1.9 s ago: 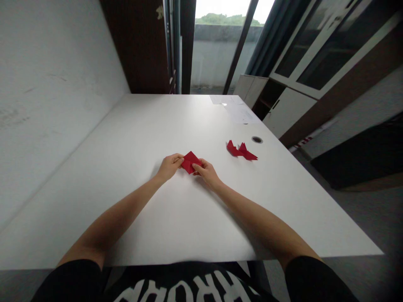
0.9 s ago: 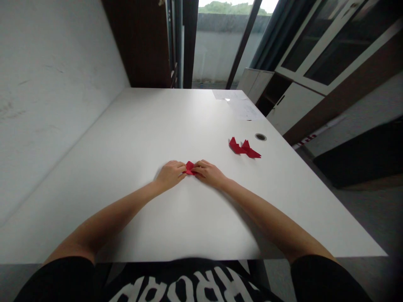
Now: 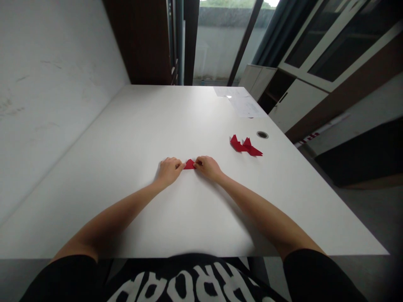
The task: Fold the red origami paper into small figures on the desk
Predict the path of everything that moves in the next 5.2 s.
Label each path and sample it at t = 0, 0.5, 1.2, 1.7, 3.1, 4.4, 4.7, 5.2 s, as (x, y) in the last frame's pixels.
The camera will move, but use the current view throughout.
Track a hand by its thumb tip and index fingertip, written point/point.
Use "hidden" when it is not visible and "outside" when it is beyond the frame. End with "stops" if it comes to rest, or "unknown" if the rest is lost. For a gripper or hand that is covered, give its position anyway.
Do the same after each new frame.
left hand: (185, 165)/(181, 169) (186, 164)/(183, 168) (184, 164)/(179, 168) (184, 168)/(191, 163) (189, 180)/(189, 164) (181, 169)/(179, 172) (183, 168)/(179, 171) (178, 166)/(179, 171)
right hand: (195, 164)/(196, 166) (194, 164)/(196, 166) (195, 162)/(196, 165) (194, 161)/(196, 163) (199, 163)/(199, 166) (200, 171)/(201, 174) (199, 171)/(199, 171) (191, 164)/(192, 167)

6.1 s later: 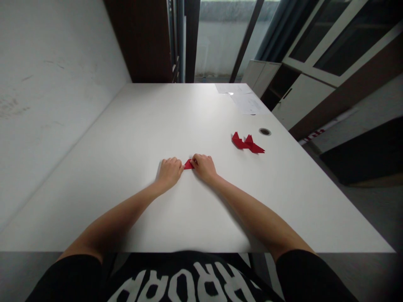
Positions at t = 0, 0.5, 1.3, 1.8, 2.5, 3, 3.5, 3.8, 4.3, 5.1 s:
red origami paper: (188, 164) (188, 164) (189, 163) (192, 163) (195, 160) (193, 154) (194, 156) (193, 156) (194, 153) (195, 153)
left hand: (184, 166)/(181, 169) (186, 166)/(185, 163) (186, 174)/(191, 167) (187, 181)/(191, 167) (192, 164)/(194, 162) (191, 162)/(192, 163) (192, 157)/(194, 153) (193, 154)/(194, 154) (191, 152)/(194, 149) (193, 152)/(194, 151)
right hand: (192, 160)/(193, 162) (191, 160)/(193, 163) (192, 158)/(195, 159) (196, 162)/(202, 161) (199, 165)/(200, 163) (192, 155)/(195, 157) (195, 156)/(192, 150) (195, 156)/(191, 150) (200, 152)/(197, 149) (197, 152)/(196, 154)

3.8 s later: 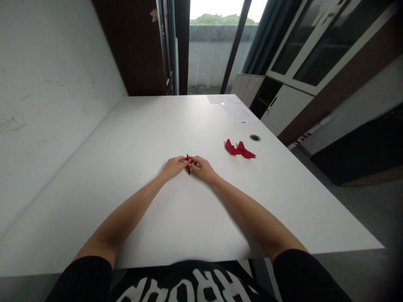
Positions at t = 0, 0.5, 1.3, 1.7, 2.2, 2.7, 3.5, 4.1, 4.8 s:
right hand: (190, 164)/(186, 159) (194, 160)/(191, 157) (192, 160)/(191, 162) (192, 162)/(190, 160) (192, 162)/(190, 159) (193, 163)/(191, 160) (192, 164)/(188, 162) (190, 165)/(188, 163) (192, 163)/(192, 168)

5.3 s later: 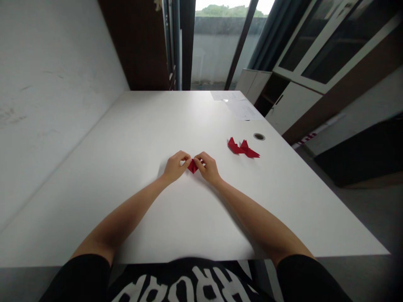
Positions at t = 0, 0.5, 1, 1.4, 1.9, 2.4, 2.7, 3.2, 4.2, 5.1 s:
right hand: (195, 159)/(195, 163) (196, 157)/(196, 161) (198, 156)/(198, 160) (195, 161)/(192, 160) (194, 167)/(192, 165) (197, 165)/(192, 160) (198, 167)/(191, 158) (201, 159)/(193, 154) (194, 160)/(196, 161) (195, 160)/(196, 162)

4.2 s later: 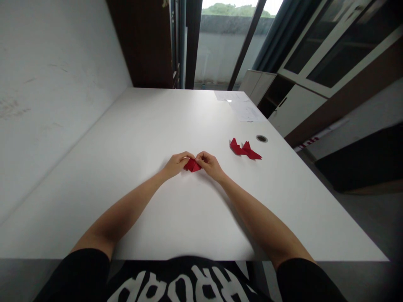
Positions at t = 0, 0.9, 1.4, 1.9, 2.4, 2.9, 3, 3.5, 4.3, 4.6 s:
left hand: (189, 159)/(194, 160) (191, 165)/(193, 160) (189, 165)/(190, 163) (190, 164)/(191, 160) (190, 161)/(190, 160) (188, 161)/(191, 160) (189, 160)/(191, 160) (189, 157)/(193, 158) (186, 154)/(183, 155) (188, 156)/(187, 157)

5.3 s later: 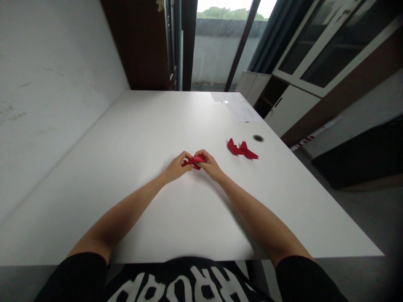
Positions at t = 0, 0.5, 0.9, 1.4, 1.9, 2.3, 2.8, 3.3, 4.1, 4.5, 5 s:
left hand: (194, 167)/(191, 161) (187, 163)/(190, 156) (185, 163)/(192, 155) (186, 158)/(188, 156) stops
right hand: (196, 163)/(196, 158) (196, 158)/(194, 157) (194, 160)/(195, 164) (197, 158)/(195, 160) (191, 163)/(191, 158) (190, 162)/(191, 162) (192, 160)/(193, 162) (189, 165)/(188, 167) (193, 160)/(193, 162) (197, 156)/(197, 159) (197, 156)/(197, 158)

